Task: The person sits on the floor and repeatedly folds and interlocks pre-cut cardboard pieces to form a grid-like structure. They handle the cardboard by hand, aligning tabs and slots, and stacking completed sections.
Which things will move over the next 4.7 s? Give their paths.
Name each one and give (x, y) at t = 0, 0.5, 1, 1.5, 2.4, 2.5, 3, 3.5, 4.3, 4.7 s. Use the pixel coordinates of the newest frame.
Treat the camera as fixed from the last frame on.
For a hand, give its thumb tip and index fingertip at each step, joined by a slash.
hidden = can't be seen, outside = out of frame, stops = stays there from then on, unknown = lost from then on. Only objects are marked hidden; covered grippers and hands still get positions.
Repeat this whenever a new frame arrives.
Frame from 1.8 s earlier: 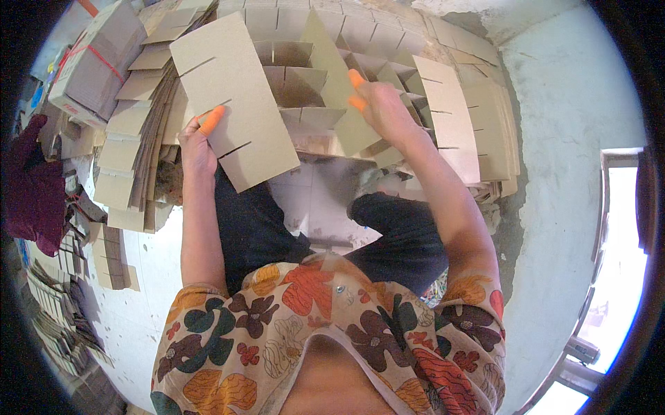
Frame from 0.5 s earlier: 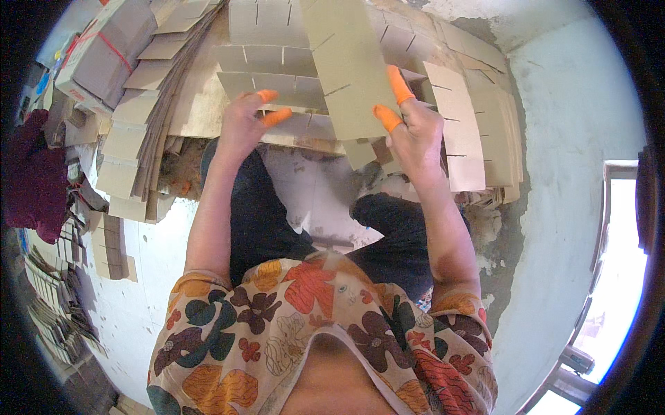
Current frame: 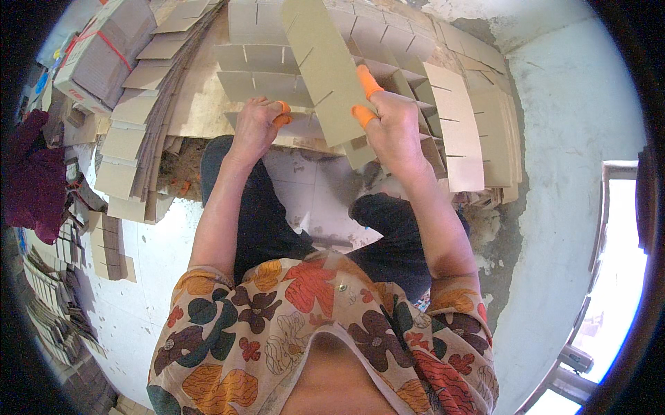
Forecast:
assembled cardboard divider grid: (317, 95) (346, 94) (335, 93) (335, 97) (355, 101) (355, 101) (284, 86) (362, 94) (333, 98) (332, 101)
short slotted cardboard piece: (327, 71) (317, 78) (305, 86) (312, 102) stops
short slotted cardboard piece: (455, 124) (455, 124) (455, 124) (455, 124) (485, 124) (504, 122) (340, 73) (277, 71) (263, 96) (286, 99)
left hand: (287, 121)/(284, 111) (287, 120)/(284, 113) (287, 118)/(284, 111) (285, 120)/(281, 112) (284, 118)/(280, 100) (279, 116)/(272, 93) (252, 116)/(249, 104) (250, 114)/(250, 106) (252, 111)/(250, 101) (275, 124)/(292, 66)
right hand: (356, 111)/(365, 90) (348, 117)/(351, 88) (334, 121)/(337, 118) (413, 108)/(423, 94) (511, 135)/(507, 138) (526, 132)/(523, 132) (357, 63)/(373, 26) (281, 58)/(291, 35) (264, 109)/(267, 106) (366, 71)/(390, 66)

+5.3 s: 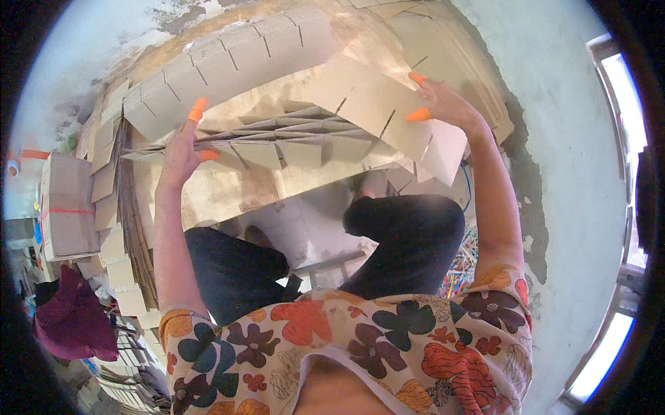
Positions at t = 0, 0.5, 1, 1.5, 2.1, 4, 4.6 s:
assembled cardboard divider grid: (275, 137) (176, 108) (115, 205) stops
short slotted cardboard piece: (382, 109) (470, 72) (304, 81) (272, 69) (349, 30) (334, 33) (325, 37)
long slotted cardboard strip: hidden hidden hidden (171, 92) (220, 69) (283, 101) (286, 107)
left hand: (212, 158)/(206, 116) (125, 223)/(116, 221) (148, 180)/(140, 180) (242, 68)/(240, 65) (269, 44)/(263, 36) (309, 54)/(286, 41) (273, 44)/(269, 29)
right hand: (405, 111)/(409, 77) (491, 79)/(485, 77) (361, 76)/(357, 53) (320, 100)/(331, 61) (369, 65)/(391, 36) (353, 80)/(360, 45) (352, 83)/(353, 46)

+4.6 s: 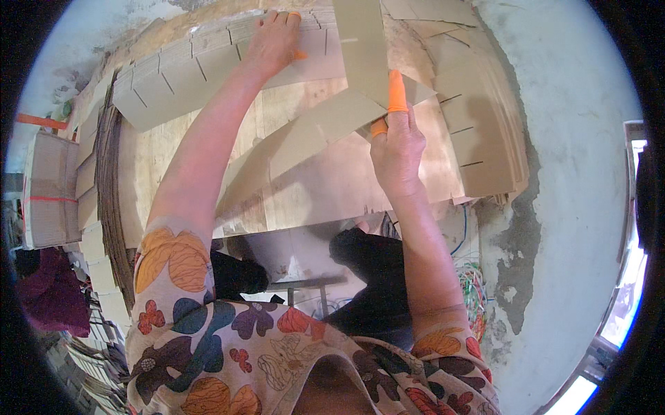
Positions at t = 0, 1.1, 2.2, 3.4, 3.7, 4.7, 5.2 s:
short slotted cardboard piece: (364, 60) (361, 60) (343, 64) (350, 69) (354, 67) (348, 67) (356, 72)
long slotted cardboard strip: (296, 143) (294, 153) (286, 162) (284, 169) (290, 166) (287, 171) (287, 189)
long slotted cardboard strip: (223, 64) (219, 95) (239, 113) (268, 121) (272, 120) (269, 120) (278, 124)
long slotted cardboard strip: hidden (208, 65) (208, 65) (208, 65) (213, 63) (214, 76) (221, 93)
left hand: (296, 43)/(295, 25) (301, 56)/(301, 52) (304, 72)/(300, 68) (302, 47)/(283, 29) (283, 44)/(282, 24) (289, 36)/(287, 28) (293, 55)/(287, 46)
right hand: (380, 120)/(393, 77) (385, 129)/(391, 87) (372, 134)/(376, 98) (367, 140)/(380, 99) (369, 144)/(382, 102) (372, 144)/(376, 105) (385, 165)/(392, 125)

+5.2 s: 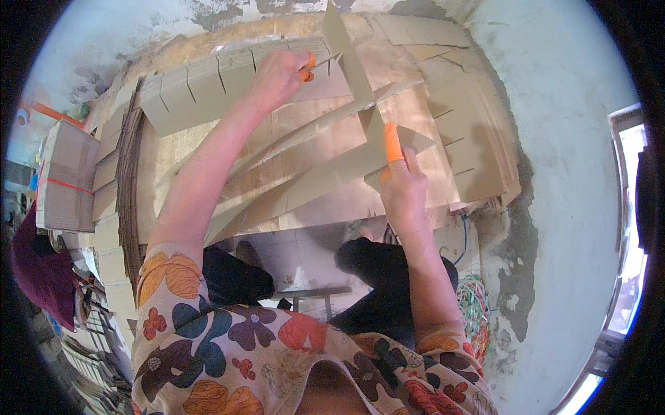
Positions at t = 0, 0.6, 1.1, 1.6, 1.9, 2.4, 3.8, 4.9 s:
short slotted cardboard piece: (361, 91) (354, 141) (356, 156) stops
long slotted cardboard strip: (301, 187) (287, 217) (308, 203) (308, 203) (308, 203) (308, 203) (308, 203) (254, 216)
long slotted cardboard strip: (291, 138) (272, 163) (257, 159) stops
long slotted cardboard strip: (244, 106) (243, 137) stops
short slotted cardboard piece: hidden hidden hidden (472, 128) (472, 125) (456, 127) (457, 128) (351, 151)
left hand: (309, 75)/(304, 67) (313, 115)/(308, 105) (275, 218)/(267, 172) (275, 225)/(265, 191) (277, 227)/(269, 194) (280, 228)/(272, 200) (290, 215)/(277, 191) (318, 201)/(313, 190)
right hand: (385, 168)/(390, 132) (388, 197)/(382, 169) (429, 174)/(443, 149) (473, 168)/(481, 160) (476, 167)/(481, 160) (474, 158)/(480, 148) (497, 146)/(494, 137) (385, 154)/(396, 142)

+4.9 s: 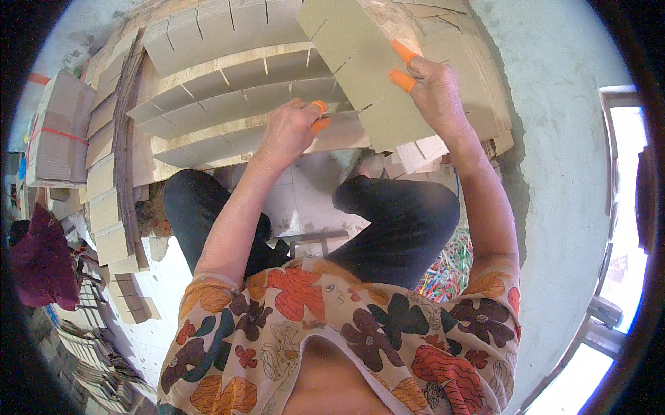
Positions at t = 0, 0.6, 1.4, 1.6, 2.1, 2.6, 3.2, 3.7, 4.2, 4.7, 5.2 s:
long slotted cardboard strip: (260, 140) (252, 136) (261, 148) (261, 148) (256, 148) (247, 142) (253, 146) (246, 148) (243, 148) (242, 148) (253, 143)
short slotted cardboard piece: (364, 71) (361, 66) (345, 86) (340, 86) (343, 89) (328, 94) stops
short slotted cardboard piece: (418, 150) (418, 150) (418, 150) (418, 150) (418, 150) (388, 92) (372, 65) (313, 76) (309, 76) (301, 104) (298, 106)
short slotted cardboard piece: hidden hidden hidden hidden hidden hidden (415, 151) (415, 151) (415, 151) (415, 151) (383, 89)
left hand: (326, 123)/(322, 112) (330, 120)/(327, 113) (277, 64)/(275, 57) (277, 59)/(272, 54) (325, 126)/(322, 119) (312, 129)/(296, 110) (283, 141)/(275, 127) (284, 135)/(279, 127) stops
right hand: (395, 74)/(404, 66) (392, 78)/(395, 60) (366, 93)/(360, 77) (356, 89)/(357, 73) (386, 120)/(386, 114) (422, 92)/(442, 73) (418, 73)/(426, 42) (356, 79)/(352, 50) (349, 86)/(349, 56) (329, 117)/(327, 105) (415, 94)/(425, 81)

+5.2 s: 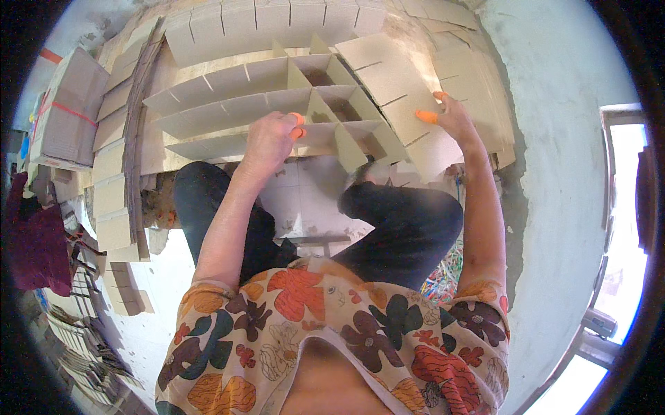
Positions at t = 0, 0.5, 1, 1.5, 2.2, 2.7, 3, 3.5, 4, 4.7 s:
long slotted cardboard strip: (270, 140) (272, 141) (275, 142) (274, 142) (275, 139) (280, 139) (279, 139) (282, 137) (279, 139) (255, 144)
short slotted cardboard piece: (397, 99) (421, 99) (369, 81) (293, 87) (280, 99) (278, 110) (282, 114) (282, 114) (282, 114) hidden
pair of short slotted cardboard pieces: hidden (393, 106) (393, 106) (393, 106) (393, 106) (393, 106) (393, 106) (422, 95) (370, 92) (237, 110)
left hand: (301, 133)/(300, 125) (300, 133)/(296, 119) (266, 144)/(259, 127) (267, 137)/(262, 130) (266, 133)/(264, 127) (268, 131)/(267, 125) (269, 133)/(266, 125) (272, 136)/(264, 126) (266, 139)/(254, 116) (242, 142)/(234, 131)
right hand: (427, 106)/(436, 94) (451, 90)/(445, 101) (398, 66)/(411, 28) (305, 74)/(304, 34) (284, 90)/(277, 64) (304, 132)/(302, 115) (320, 123)/(330, 106) (449, 109)/(457, 108) (417, 78)/(413, 82) (302, 67)/(331, 75)

